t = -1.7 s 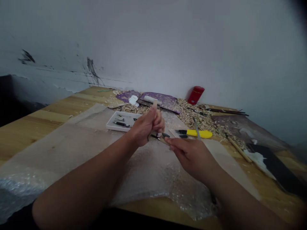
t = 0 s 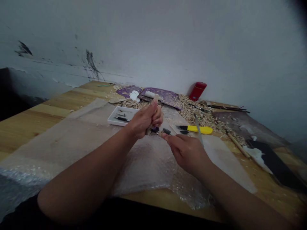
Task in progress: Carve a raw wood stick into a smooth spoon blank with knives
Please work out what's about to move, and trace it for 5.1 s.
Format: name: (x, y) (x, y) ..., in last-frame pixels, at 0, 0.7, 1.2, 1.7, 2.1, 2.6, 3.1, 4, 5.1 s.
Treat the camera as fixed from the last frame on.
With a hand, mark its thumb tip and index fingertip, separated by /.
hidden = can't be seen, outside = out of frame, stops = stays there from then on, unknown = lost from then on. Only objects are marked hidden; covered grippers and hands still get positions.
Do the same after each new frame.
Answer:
pale wooden spoon blank: (153, 112) (149, 114) (154, 113) (154, 115) (147, 114) (149, 115) (171, 119) (167, 117) (166, 121)
wooden-handled carving knife: (163, 135) (167, 131) (165, 136) (163, 137) (161, 134) (175, 129) (194, 116) (184, 116) (182, 124)
left hand: (156, 100)/(154, 119) (147, 95)/(149, 114) (158, 102)/(154, 121) (153, 100)/(154, 122) (143, 92)/(146, 114) (144, 94)/(148, 113) (165, 109)/(176, 111) (172, 124)/(175, 117) (171, 129)/(171, 124)
right hand: (172, 144)/(162, 137) (176, 138)/(168, 131) (177, 143)/(166, 137) (173, 146)/(163, 138) (171, 145)/(161, 135) (174, 135)/(172, 131) (187, 121)/(185, 122) (189, 124)/(184, 113) (188, 129)/(181, 124)

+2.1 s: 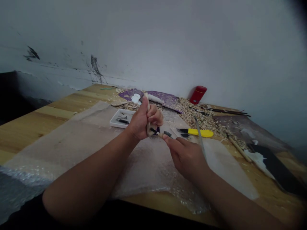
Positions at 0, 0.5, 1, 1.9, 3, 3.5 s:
pale wooden spoon blank: (149, 116) (150, 118) (172, 122) (168, 120) (167, 124) (166, 120)
wooden-handled carving knife: (162, 136) (176, 132) (194, 119) (184, 119) (183, 127) (182, 125)
left hand: (145, 96)/(148, 117) (146, 97)/(150, 116) (166, 112)/(177, 114) (173, 127)/(176, 120) (172, 132)/(172, 127) (174, 128)/(172, 126)
right hand: (172, 147)/(162, 138) (175, 138)/(173, 133) (187, 124)/(186, 125) (189, 127)/(185, 117) (188, 132)/(182, 127) (188, 130)/(182, 125)

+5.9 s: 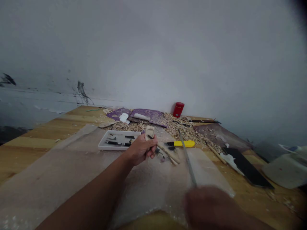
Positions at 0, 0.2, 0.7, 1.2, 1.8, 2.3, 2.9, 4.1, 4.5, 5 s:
wooden-handled carving knife: (163, 148) (159, 145) (163, 146) (162, 148) (159, 148) (158, 145) (162, 147) (161, 146) (161, 147) (157, 144)
left hand: (158, 140)/(155, 143) (157, 139)/(155, 141) (158, 146)/(155, 141) (159, 149)/(157, 144) (156, 149)/(155, 139) (158, 151)/(156, 139) (156, 151)/(156, 144) (154, 148)/(153, 140) (157, 150)/(155, 143) (159, 150)/(155, 142)
right hand: (184, 222)/(174, 218) (159, 157)/(158, 136) (171, 151)/(164, 143) (170, 153)/(163, 150) (167, 154)/(160, 147) (164, 153)/(158, 144) (172, 153)/(164, 151) (168, 152)/(161, 146) (170, 154)/(162, 151) (164, 152)/(159, 145)

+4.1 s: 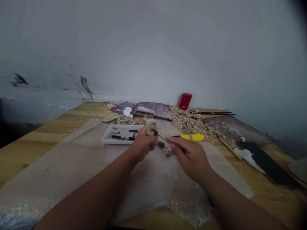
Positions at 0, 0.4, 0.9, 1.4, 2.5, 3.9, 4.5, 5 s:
left hand: (157, 142)/(156, 133) (161, 144)/(159, 137) (163, 145)/(159, 135) (157, 140)/(156, 136) (159, 144)/(159, 135) (161, 144)/(158, 135) (157, 142)/(155, 138) (158, 142)/(159, 140)
right hand: (173, 147)/(166, 140) (175, 149)/(167, 145) (170, 146)/(164, 139) (177, 151)/(168, 142) (174, 151)/(166, 144) (173, 150)/(165, 142) (179, 153)/(170, 142) (179, 158)/(170, 146)

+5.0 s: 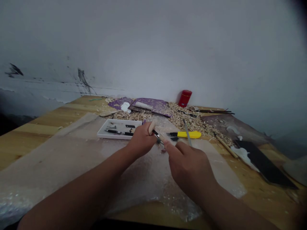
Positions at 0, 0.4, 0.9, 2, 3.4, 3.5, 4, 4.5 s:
pale wooden spoon blank: (152, 127) (151, 125) (148, 125) (149, 126) (148, 120) (150, 122) (148, 120) (142, 118)
wooden-handled carving knife: (162, 139) (162, 138) (160, 139) (157, 136) (163, 129) (163, 130) (158, 131) (160, 127)
left hand: (153, 137)/(154, 135) (154, 138)/(155, 133) (154, 140)/(153, 131) (151, 139)/(151, 133) (154, 127)/(152, 127) (155, 129)/(153, 128) (156, 126)/(152, 125) (153, 125)/(148, 126)
right hand: (172, 153)/(164, 141) (171, 152)/(163, 141) (168, 148)/(160, 138) (166, 148)/(157, 139) (175, 138)/(168, 131) (175, 139)/(168, 133) (168, 142)/(161, 136) (170, 136)/(164, 128)

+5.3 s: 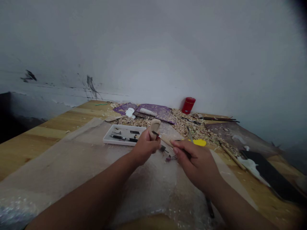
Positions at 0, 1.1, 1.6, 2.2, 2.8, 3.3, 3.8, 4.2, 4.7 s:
pale wooden spoon blank: (154, 130) (157, 135) (153, 133) (150, 128) (156, 134) (153, 130) (149, 128) (157, 133) (156, 133)
wooden-handled carving knife: (166, 140) (172, 146) (166, 144) (160, 143) (170, 144) (166, 143) (168, 140) (170, 144) (167, 144)
left hand: (161, 146)/(157, 138) (171, 150)/(163, 146) (168, 142)/(159, 144) (166, 136)/(158, 141) (171, 148)/(160, 143) (168, 138)/(159, 143) (166, 136)/(155, 144) (172, 149)/(162, 148) (174, 145)/(164, 147)
right hand: (177, 150)/(169, 146) (186, 154)/(176, 149) (177, 155)/(171, 150) (167, 156)/(162, 149) (183, 153)/(173, 147) (177, 154)/(168, 148) (174, 150)/(169, 139) (184, 153)/(175, 147) (181, 153)/(171, 150)

